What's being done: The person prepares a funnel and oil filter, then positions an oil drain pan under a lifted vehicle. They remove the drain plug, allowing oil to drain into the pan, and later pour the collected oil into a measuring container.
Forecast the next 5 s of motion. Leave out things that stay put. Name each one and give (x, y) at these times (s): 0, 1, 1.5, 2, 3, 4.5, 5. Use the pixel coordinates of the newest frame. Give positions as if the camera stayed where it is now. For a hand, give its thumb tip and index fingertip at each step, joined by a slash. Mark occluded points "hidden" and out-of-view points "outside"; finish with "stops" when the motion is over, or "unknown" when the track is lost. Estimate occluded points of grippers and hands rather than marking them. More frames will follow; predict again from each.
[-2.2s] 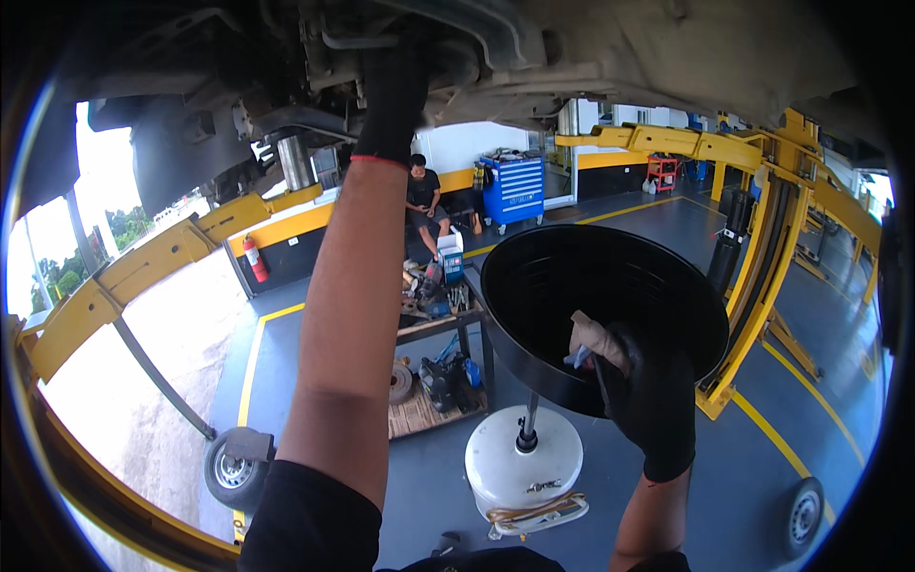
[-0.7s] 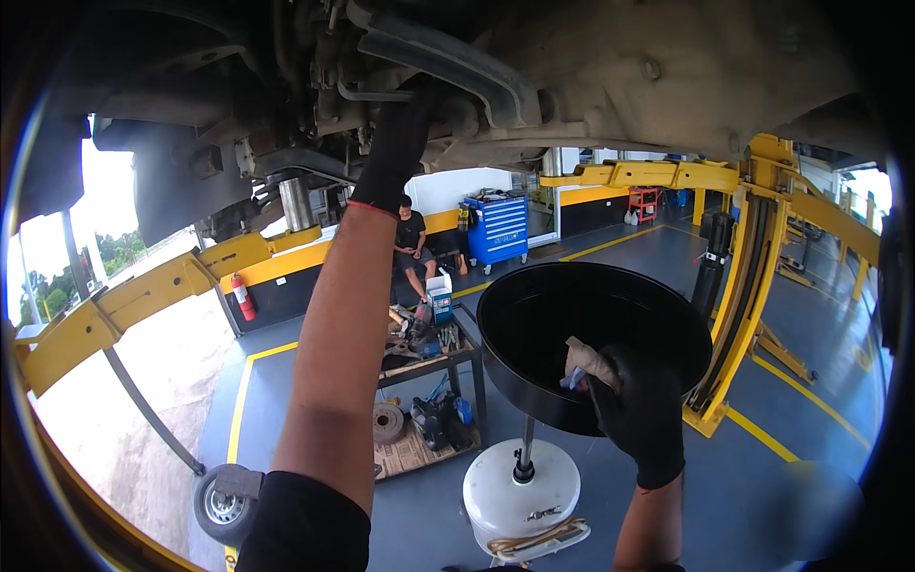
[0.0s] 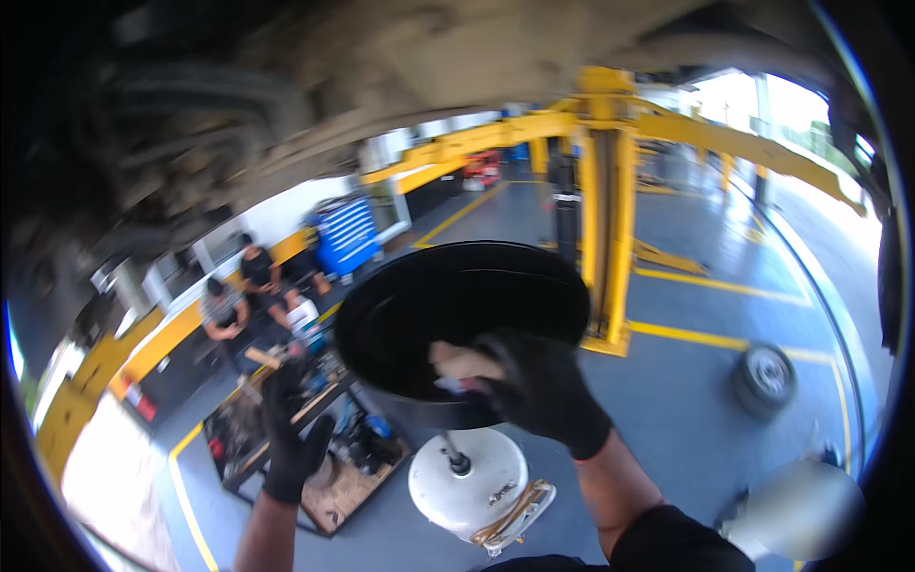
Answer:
red and grey rag: (463, 366) outside hidden hidden hidden hidden hidden
left hand: (317, 408)/(283, 365) outside unknown
right hand: (478, 380)/(481, 350) outside unknown

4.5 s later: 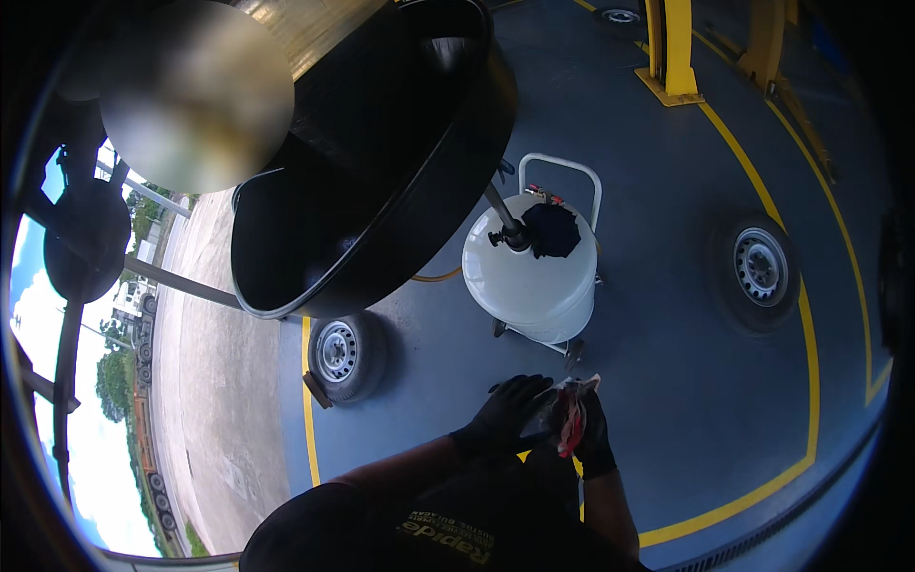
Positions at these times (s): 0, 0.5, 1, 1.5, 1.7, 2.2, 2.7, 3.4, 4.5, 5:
red and grey rag: (569, 415) (549, 407) (510, 374) (469, 388) (423, 366) (431, 356) (347, 366) (412, 355) hidden hidden
left hand: (545, 428)/(550, 389) (557, 404)/(556, 383) (513, 344)/(530, 342) (467, 379)/(474, 381) (429, 362)/(434, 367) (441, 340)/(443, 341) (344, 339)/(366, 342) (416, 339)/(417, 355) (538, 308)/(536, 305) (549, 292)/(548, 293)
right hand: (585, 393)/(569, 392) (567, 380)/(533, 381) (517, 382)/(497, 380) (471, 394)/(475, 390) (471, 394)/(473, 390) (423, 396)/(415, 372) (351, 406)/(336, 362) (449, 380)/(461, 364) unknown

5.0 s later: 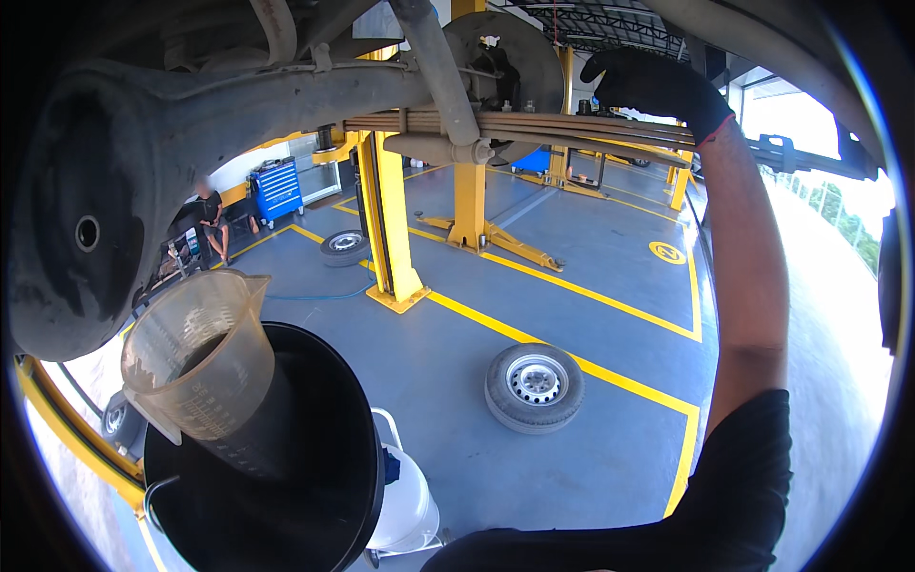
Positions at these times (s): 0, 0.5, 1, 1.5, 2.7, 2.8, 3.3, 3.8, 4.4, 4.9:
red and grey rag: hidden hidden hidden hidden (447, 490) (451, 465) (441, 434) (424, 435) (456, 445) (459, 457)
small metal drain plug: hidden hidden hidden hidden (477, 395) (475, 402) (466, 403) (457, 405) (452, 411) (447, 417)
left hand: (412, 504)/(409, 507) (414, 501)/(414, 507) (414, 501)/(416, 510) (410, 501)/(416, 514) (439, 489)/(422, 467) (433, 462)/(424, 440) (413, 425)/(431, 422) (390, 429)/(416, 419) (439, 429)/(434, 410) (430, 429)/(439, 413)
right hand: (604, 92)/(595, 79) (607, 100)/(587, 68) (604, 98)/(590, 73) (579, 98)/(560, 65) (494, 393)/(465, 370) (490, 401)/(463, 378) (447, 439)/(446, 406) (474, 404)/(446, 388) (460, 422)/(469, 374) (455, 431)/(448, 404)

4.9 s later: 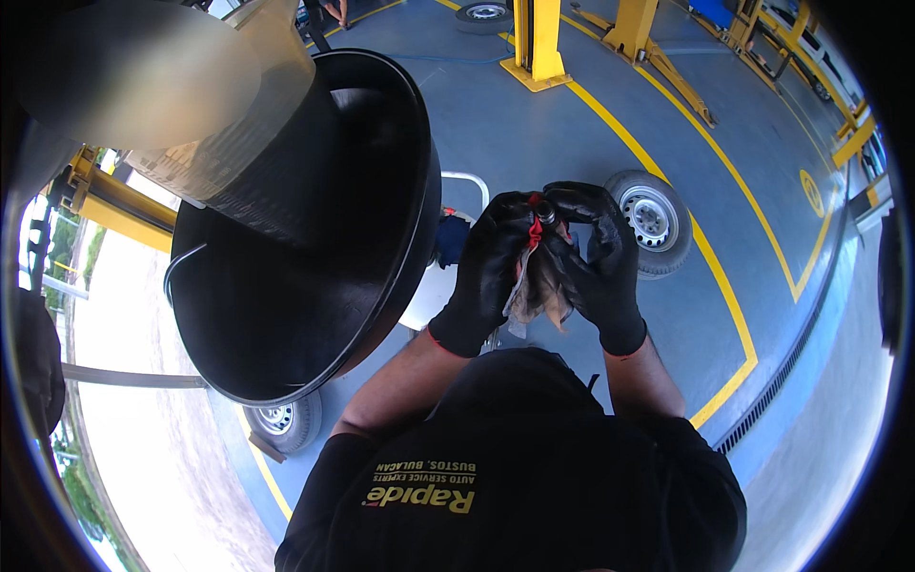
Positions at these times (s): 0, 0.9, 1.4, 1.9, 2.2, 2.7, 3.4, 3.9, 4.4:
red and grey rag: (538, 275) (544, 265) (551, 228) (549, 230) (521, 240) (489, 265) (471, 258) (494, 448) (270, 387)
small metal drain plug: (545, 213) hidden hidden hidden hidden hidden (464, 201) hidden hidden
left hand: (515, 221)/(535, 203) (527, 222)/(538, 221) (522, 211)/(538, 194) (542, 221)/(535, 215) (510, 227)/(511, 233) (487, 268)/(475, 245) (482, 265)/(454, 251) (483, 415)/(441, 368) (247, 402)/(202, 347)
right hand: (547, 238)/(552, 196) (562, 217)/(561, 190) (554, 235)/(554, 217) (556, 232)/(539, 225) (526, 240)/(521, 229) (497, 266)/(485, 260) (473, 211)/(460, 184) outside (149, 17)/(153, 13)

